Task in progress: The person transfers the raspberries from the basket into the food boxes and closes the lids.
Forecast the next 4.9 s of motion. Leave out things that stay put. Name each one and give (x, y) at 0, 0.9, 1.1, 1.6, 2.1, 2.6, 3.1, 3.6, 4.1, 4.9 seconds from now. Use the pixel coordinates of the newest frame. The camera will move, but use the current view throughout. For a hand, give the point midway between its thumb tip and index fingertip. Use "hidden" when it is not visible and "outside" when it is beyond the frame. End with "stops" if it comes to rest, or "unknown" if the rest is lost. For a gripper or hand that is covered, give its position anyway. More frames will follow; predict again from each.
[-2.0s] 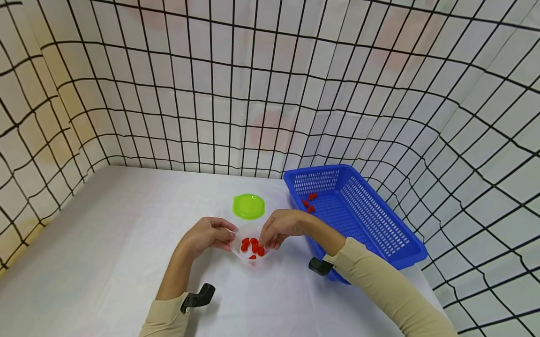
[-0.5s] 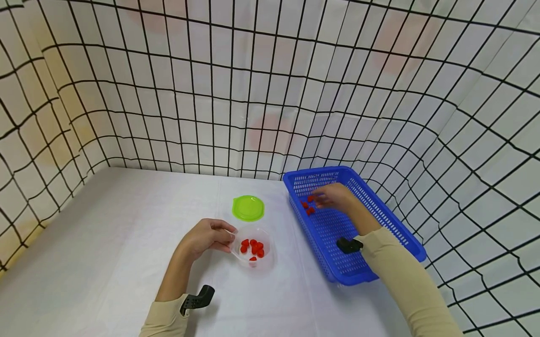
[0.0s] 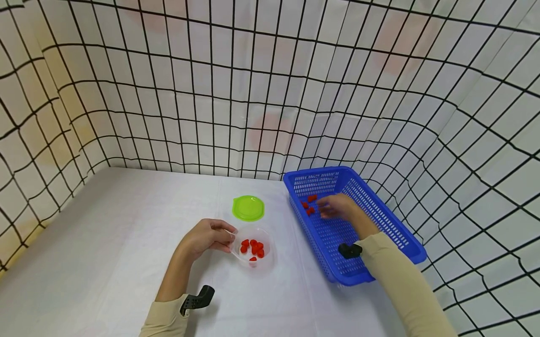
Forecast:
red raspberry: (311, 211) (311, 211) (311, 211) (311, 209) (312, 210) (311, 210) (313, 210) (315, 203) (300, 194) (272, 207)
right hand: (321, 203) (321, 206) (319, 208) (316, 207) (314, 207) (316, 207) (318, 207) (318, 201) (305, 191) (276, 205)

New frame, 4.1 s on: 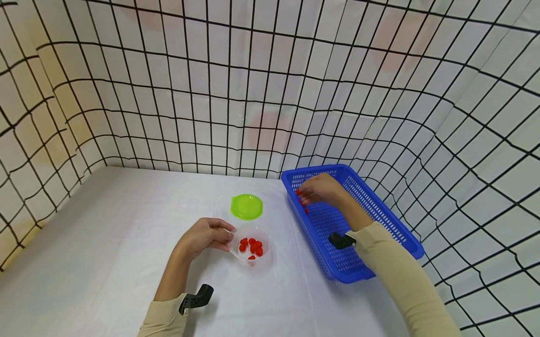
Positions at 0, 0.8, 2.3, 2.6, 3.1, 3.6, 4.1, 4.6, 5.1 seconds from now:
red raspberry: (298, 193) (270, 205) (246, 242) (244, 257) stops
right hand: (303, 190) (274, 203) (251, 238) (251, 238) (257, 222) (286, 196) (312, 202) (316, 220) (314, 224)

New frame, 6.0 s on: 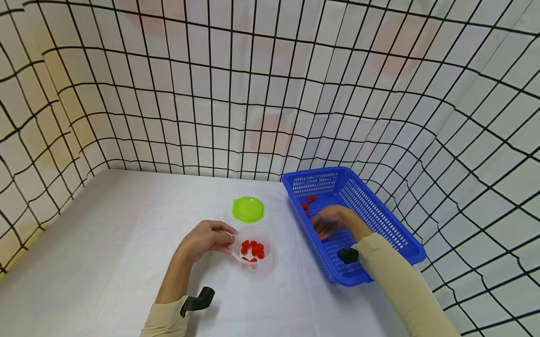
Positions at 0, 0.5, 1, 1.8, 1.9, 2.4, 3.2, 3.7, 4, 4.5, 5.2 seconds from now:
red raspberry: hidden (316, 227) (314, 214) (299, 205) (295, 206) (276, 216) (254, 236) (248, 241) (247, 242) (242, 255) (242, 255)
right hand: (314, 227) (317, 224) (319, 212) (303, 203) (300, 205) (282, 214) (261, 233) (254, 238) (253, 239) (253, 240) (265, 215)

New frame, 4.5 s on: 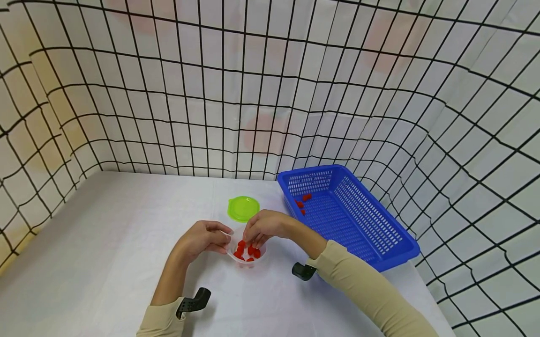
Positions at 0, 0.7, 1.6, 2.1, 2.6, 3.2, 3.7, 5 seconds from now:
red raspberry: (303, 212) (303, 212) (303, 212) (303, 212) (303, 213) (303, 212) (305, 210) (272, 202)
right hand: (248, 239) (260, 214) (308, 198) (311, 206) (307, 209) (307, 211) (310, 206) (275, 199)

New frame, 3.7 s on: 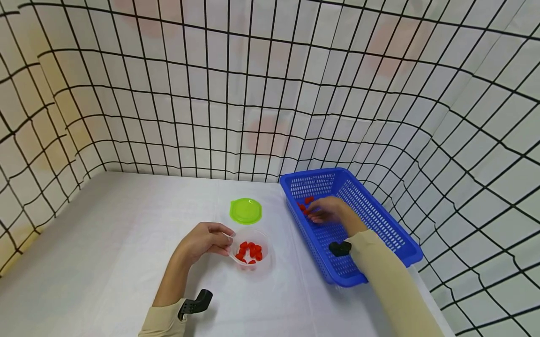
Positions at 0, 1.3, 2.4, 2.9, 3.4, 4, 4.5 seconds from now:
red raspberry: (307, 213) (274, 204) (251, 235) (251, 239) (245, 258) stops
right hand: (312, 209) (278, 201) (256, 230) (256, 236) (257, 235) (261, 221) (298, 187)

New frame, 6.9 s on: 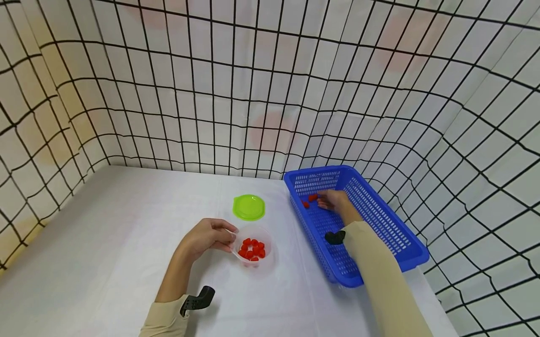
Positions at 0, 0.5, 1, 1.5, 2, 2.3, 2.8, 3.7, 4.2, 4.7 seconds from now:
red raspberry: (315, 197) (315, 197) (315, 197) (327, 193) (314, 188) (299, 186) (271, 198) (254, 229) (253, 233) (253, 235)
right hand: (323, 193) (320, 194) (321, 195) (330, 189) (318, 188) (305, 186) (276, 197) (258, 227) (257, 231) (258, 232)

